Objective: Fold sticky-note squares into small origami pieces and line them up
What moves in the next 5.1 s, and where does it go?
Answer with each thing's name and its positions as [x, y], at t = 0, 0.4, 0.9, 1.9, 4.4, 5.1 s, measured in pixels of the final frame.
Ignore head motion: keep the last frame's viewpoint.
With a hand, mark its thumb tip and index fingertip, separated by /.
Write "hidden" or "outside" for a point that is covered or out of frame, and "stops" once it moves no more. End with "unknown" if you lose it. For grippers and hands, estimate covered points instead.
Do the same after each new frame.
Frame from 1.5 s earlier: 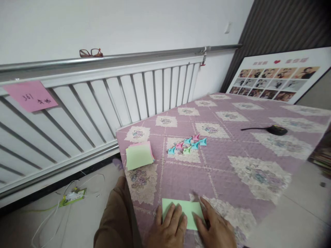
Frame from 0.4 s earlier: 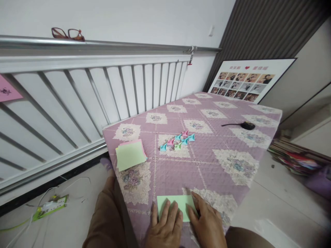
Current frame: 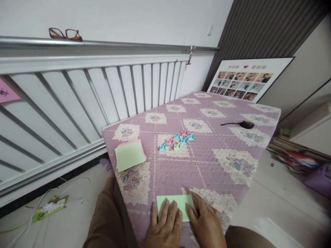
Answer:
light green paper square: [176, 207] [176, 207] [176, 207] [177, 208] [176, 230] [175, 227]
left hand: [177, 231]/[181, 211] [179, 236]/[181, 212] [179, 237]/[181, 212] [177, 240]/[184, 218] outside/[164, 232] [162, 234]/[162, 237]
right hand: [191, 205]/[190, 193] [191, 205]/[189, 193] [191, 205]/[189, 193] [183, 221]/[177, 221] [189, 241]/[181, 237] [183, 242]/[184, 244]

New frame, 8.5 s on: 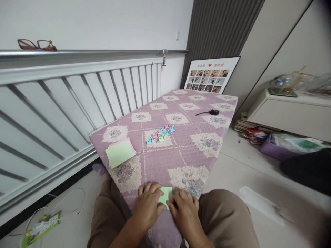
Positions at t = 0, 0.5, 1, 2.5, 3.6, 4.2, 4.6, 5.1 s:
light green paper square: [165, 196] [164, 198] [164, 198] [162, 206] [165, 197] stops
left hand: [162, 202]/[165, 196] [154, 203]/[162, 194] [151, 205]/[160, 195] [152, 215]/[159, 212] [148, 201]/[148, 205] [149, 198]/[147, 202] [149, 197]/[147, 201] [147, 196]/[147, 198]
right hand: [171, 201]/[172, 203] [174, 203]/[178, 203] [172, 194]/[173, 193] [172, 218]/[167, 213] [165, 207]/[167, 212] [165, 203]/[168, 209] stops

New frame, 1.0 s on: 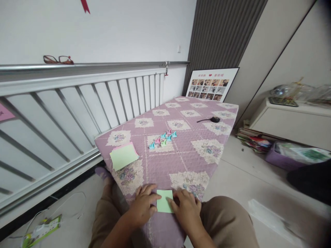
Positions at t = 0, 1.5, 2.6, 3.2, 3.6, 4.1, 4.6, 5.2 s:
light green paper square: [164, 201] [162, 208] [166, 200] [166, 199] [165, 199] [164, 199] [168, 199] [167, 200]
left hand: [152, 207]/[161, 198] [153, 217]/[160, 215] [149, 204]/[150, 208] [150, 201]/[148, 205] [150, 200]/[148, 204] [149, 199]/[148, 201] [159, 209]/[164, 207] [146, 211]/[150, 206]
right hand: [172, 197]/[174, 197] [173, 220]/[168, 214] [166, 210]/[168, 215] [166, 206]/[168, 212] [166, 205]/[169, 212] [166, 205]/[169, 212] [168, 210]/[168, 212] [165, 219]/[161, 211]

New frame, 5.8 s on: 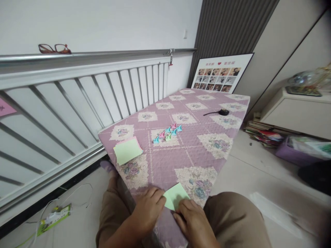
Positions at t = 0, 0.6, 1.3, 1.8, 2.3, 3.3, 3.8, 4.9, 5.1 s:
light green paper square: [176, 196] [175, 194] [168, 199] [173, 197] [171, 199] [171, 195] stops
left hand: [162, 205]/[164, 201] [163, 203]/[165, 198] [161, 203]/[162, 189] [174, 216]/[175, 206] [168, 219]/[168, 204] [159, 202]/[161, 204] [159, 195]/[157, 199] [159, 194]/[156, 197] [158, 194]/[159, 193]
right hand: [176, 213]/[178, 216] [174, 207]/[175, 209] [178, 194]/[181, 194] [180, 203]/[176, 203] [177, 212]/[173, 207] [176, 208]/[174, 208] [175, 201]/[176, 206] stops

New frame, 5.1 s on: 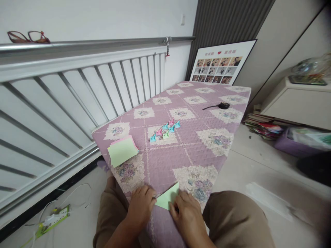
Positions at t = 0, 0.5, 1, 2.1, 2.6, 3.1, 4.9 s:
light green paper square: [168, 197] [172, 196] [170, 199] [170, 199] [169, 199] [170, 199] [160, 236]
left hand: [154, 197]/[156, 196] [166, 209]/[171, 203] [154, 209]/[162, 203] [166, 223]/[169, 206] [164, 222]/[174, 207] [168, 223]/[173, 208] [167, 238]/[165, 234]
right hand: [173, 202]/[175, 207] [177, 208]/[173, 208] [178, 224]/[172, 212] [182, 225]/[175, 217] [179, 186]/[178, 177] [173, 189]/[175, 181] outside

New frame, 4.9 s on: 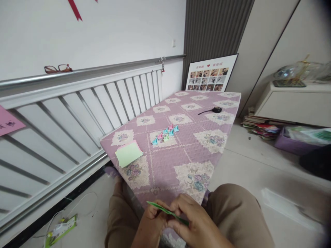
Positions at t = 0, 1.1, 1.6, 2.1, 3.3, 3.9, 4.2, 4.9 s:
light green paper square: [164, 210] [159, 218] [158, 222] [156, 224] stops
left hand: [169, 210]/[169, 212] [166, 218]/[166, 216] [164, 223]/[164, 219] [167, 224]/[164, 222] [149, 221]/[160, 218] [149, 222]/[160, 220] [160, 221]/[161, 222] [160, 222]/[161, 222]
right hand: [174, 221]/[175, 219] [173, 224]/[177, 220] [173, 226]/[175, 223] [167, 231]/[171, 223] [173, 226]/[176, 224] [173, 231]/[175, 230] [171, 229]/[174, 228] [172, 224]/[176, 228]

